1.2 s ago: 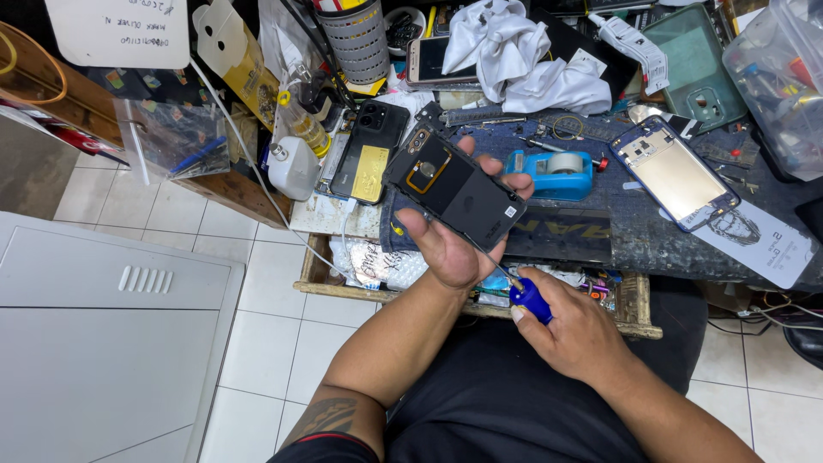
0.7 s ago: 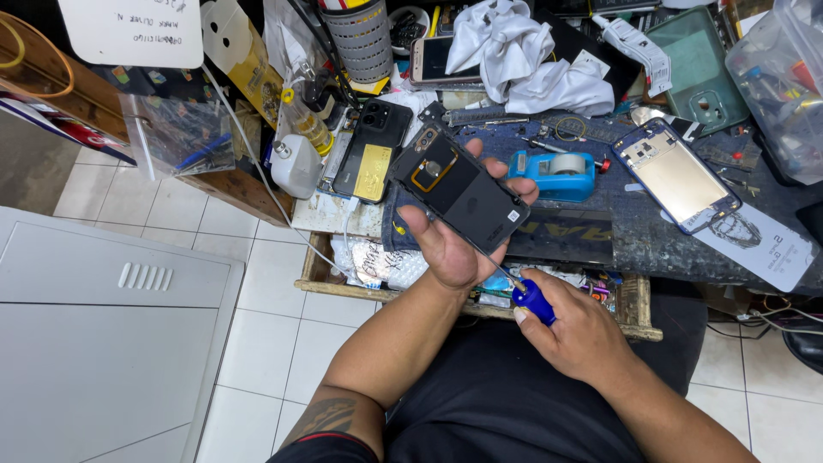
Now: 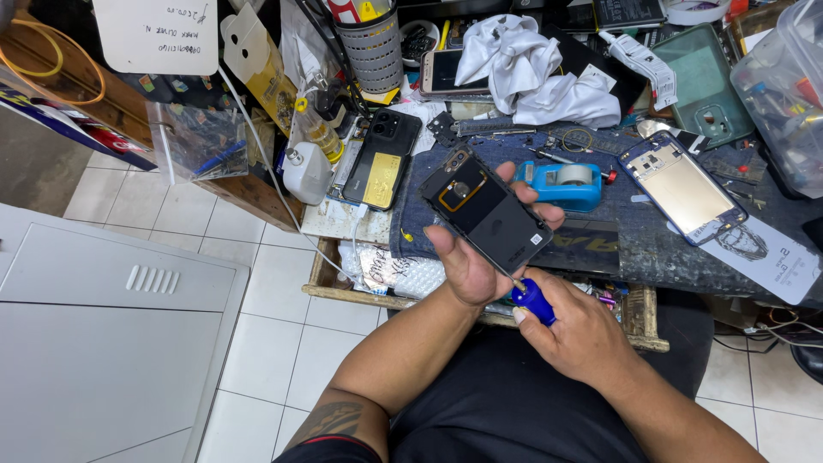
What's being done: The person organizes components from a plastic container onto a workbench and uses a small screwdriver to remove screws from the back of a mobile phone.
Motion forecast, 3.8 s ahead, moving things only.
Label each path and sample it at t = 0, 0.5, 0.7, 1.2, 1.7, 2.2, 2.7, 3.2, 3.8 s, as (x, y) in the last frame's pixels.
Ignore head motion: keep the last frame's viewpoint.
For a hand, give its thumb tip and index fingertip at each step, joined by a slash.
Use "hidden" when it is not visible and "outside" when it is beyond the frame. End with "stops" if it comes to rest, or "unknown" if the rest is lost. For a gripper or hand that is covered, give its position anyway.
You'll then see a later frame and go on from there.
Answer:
black phone with orange-outlined back: (486, 211) (479, 208) (471, 202) (479, 207) (463, 199) (464, 199) (457, 193) stops
blue-handled screwdriver: (530, 298) (529, 299) (533, 305) stops
left hand: (422, 237)/(508, 173) (415, 236)/(503, 173) (403, 231)/(491, 166) (404, 237)/(499, 170) (389, 230)/(483, 159) (388, 228)/(483, 160) (383, 219)/(476, 155) stops
right hand: (518, 314)/(526, 269) (517, 315)/(526, 271) (522, 319)/(529, 274) (522, 323)/(527, 279) (525, 325)/(531, 281) (525, 329)/(528, 286) (530, 326)/(535, 282) (529, 329)/(531, 285) (526, 327)/(528, 285)

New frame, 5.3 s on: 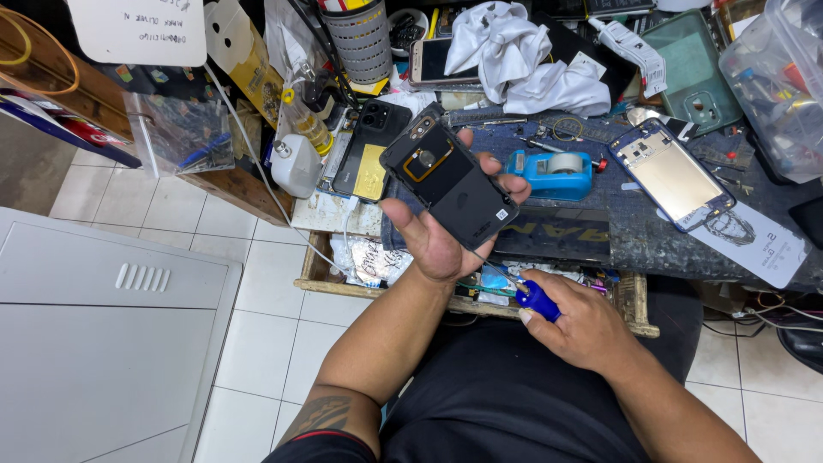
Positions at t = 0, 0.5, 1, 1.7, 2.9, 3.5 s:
black phone with orange-outlined back: (449, 180) (449, 181) (442, 178) (443, 184) (456, 189) (482, 207)
blue-handled screwdriver: (535, 298) (553, 294) (562, 302) (551, 305) (544, 304) (530, 305)
left hand: (378, 212)/(468, 143) (380, 201)/(470, 142) (375, 200)/(463, 133) (376, 210)/(469, 139) (386, 206)/(480, 147) (419, 222)/(496, 163)
right hand: (526, 317)/(527, 273) (541, 309)/(549, 266) (546, 315)/(557, 271) (538, 321)/(546, 274) (530, 322)/(535, 277) (534, 324)/(511, 285)

